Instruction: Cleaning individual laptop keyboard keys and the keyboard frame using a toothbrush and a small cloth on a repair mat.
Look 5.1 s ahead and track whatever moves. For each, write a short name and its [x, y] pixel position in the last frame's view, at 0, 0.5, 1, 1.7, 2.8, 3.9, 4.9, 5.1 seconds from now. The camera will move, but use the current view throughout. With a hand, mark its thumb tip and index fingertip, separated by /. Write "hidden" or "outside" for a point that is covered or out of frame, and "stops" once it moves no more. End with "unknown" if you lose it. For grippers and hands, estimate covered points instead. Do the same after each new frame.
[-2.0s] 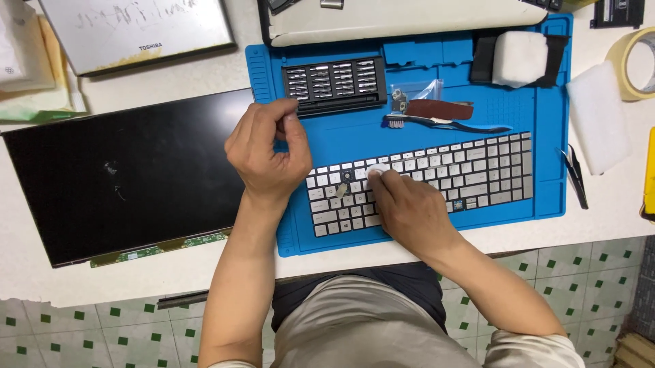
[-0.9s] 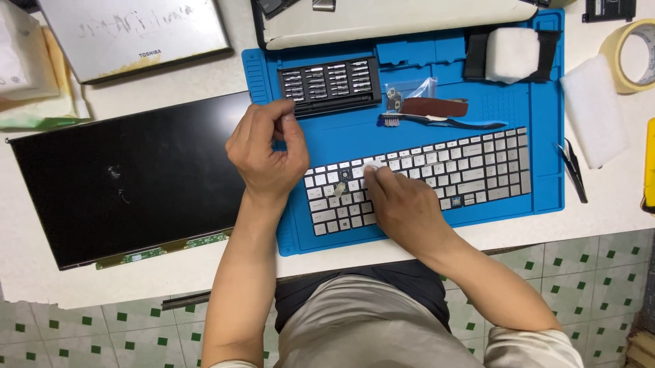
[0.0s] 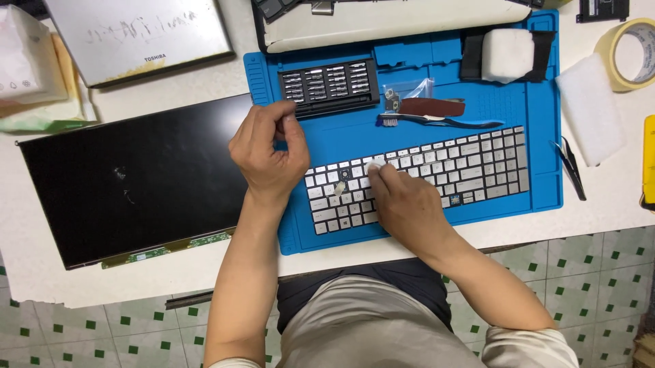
small crumpled white cloth: [375, 165] [371, 162] [369, 167] [372, 163] [422, 120] [416, 132] stops
right hand: [381, 183]/[375, 178] [379, 177]/[373, 172] [375, 183]/[370, 178] [380, 179]/[374, 173] [444, 133]/[425, 125] [373, 169]/[369, 165] stops

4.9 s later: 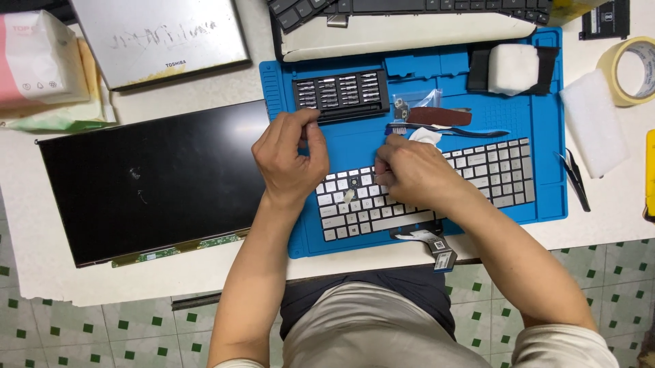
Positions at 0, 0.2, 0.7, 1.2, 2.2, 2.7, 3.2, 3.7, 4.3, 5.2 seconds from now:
blue, black and white toothbrush: [447, 130] [447, 130] [447, 130] [447, 130] [447, 130] [447, 130] [483, 118] [464, 139] [456, 142] [446, 153]
silver keycap: hidden hidden [396, 175] [438, 198] [447, 267] [418, 180] [394, 153] [379, 145] stops
left hand: [306, 123]/[321, 117] [309, 122]/[322, 117] [316, 122]/[327, 119] [340, 140]/[357, 130] [438, 261]/[441, 237] [419, 186]/[425, 166] [394, 156]/[402, 146] [378, 147]/[386, 136] [377, 149]/[385, 137] [380, 150]/[388, 142]
right hand: [391, 178]/[384, 175] [386, 179]/[380, 174] [401, 179]/[400, 176] [440, 200]/[436, 206] [470, 290]/[461, 291] [480, 147]/[485, 135] [516, 127]/[514, 113] [466, 144]/[453, 124] [458, 147]/[451, 136] [457, 150]/[445, 146]

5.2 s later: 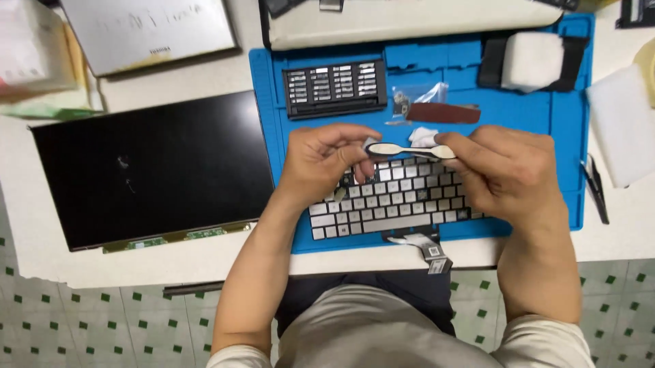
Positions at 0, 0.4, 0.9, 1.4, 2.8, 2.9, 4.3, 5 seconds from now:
blue, black and white toothbrush: [442, 152] [444, 171] [434, 176] [431, 176] [426, 171] [428, 162] [426, 174] [430, 167]
silver keycap: [369, 145] [294, 90] stops
left hand: [368, 147]/[378, 138] [294, 97]/[300, 78] stops
right hand: [454, 150]/[441, 145] [452, 172]/[456, 167] [449, 172]/[450, 179] [455, 170]/[448, 179] [443, 165]/[443, 172] [442, 163]/[447, 168] [438, 170]/[439, 175] [444, 163]/[446, 169]

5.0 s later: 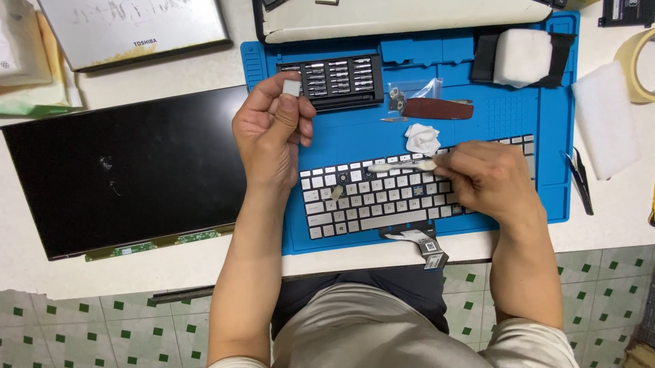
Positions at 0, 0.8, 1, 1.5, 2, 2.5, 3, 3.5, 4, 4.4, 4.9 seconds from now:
right hand: [441, 161]/[443, 167] [441, 166]/[438, 172] [443, 166]/[434, 170] [438, 169]/[436, 172] [429, 161]/[438, 176] [431, 163]/[438, 180] [442, 168]/[435, 172] [453, 157]/[444, 163] [443, 166]/[434, 171] [435, 164]/[437, 169] [449, 170]/[438, 177]

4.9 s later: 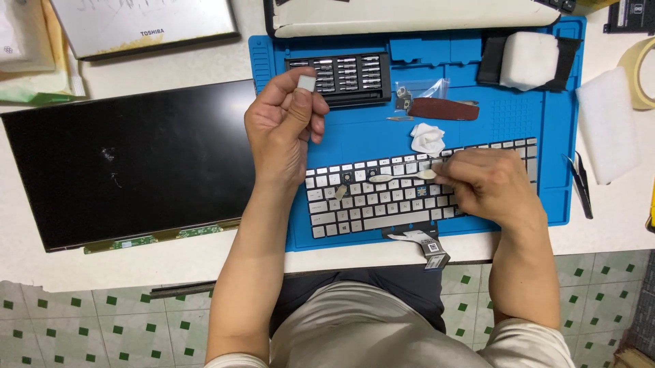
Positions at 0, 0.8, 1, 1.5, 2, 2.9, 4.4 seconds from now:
right hand: [453, 170]/[441, 178] [442, 166]/[439, 170] [442, 165]/[440, 171] [457, 170]/[437, 174] [459, 169]/[439, 173] [450, 163]/[442, 172] [447, 162]/[445, 165]

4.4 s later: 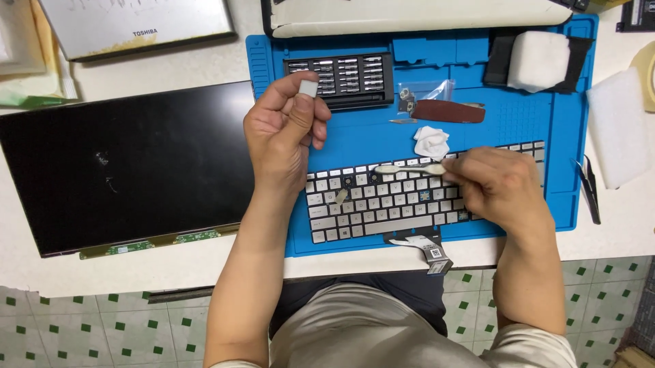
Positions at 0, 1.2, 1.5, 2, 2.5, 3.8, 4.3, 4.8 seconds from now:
blue, black and white toothbrush: [437, 169] [442, 181] [432, 178] [426, 182] [427, 190] [468, 168] [463, 95] [467, 111]
silver keycap: [308, 88] [307, 86] [306, 85] [307, 85] [309, 84] [310, 86] [357, 116] [401, 145]
left hand: [308, 95]/[315, 78] [302, 95]/[316, 77] [305, 93]/[315, 75] [306, 93]/[316, 75] [309, 91]/[316, 73] [308, 92]/[319, 78] [331, 102]/[342, 101] [390, 144]/[396, 141]
right hand: [451, 167]/[449, 170] [458, 179]/[462, 189] [445, 178]/[450, 184] [443, 179]/[440, 183] [442, 185]/[443, 191] [480, 168]/[477, 163] [483, 97]/[476, 89] [412, 155]/[405, 149]

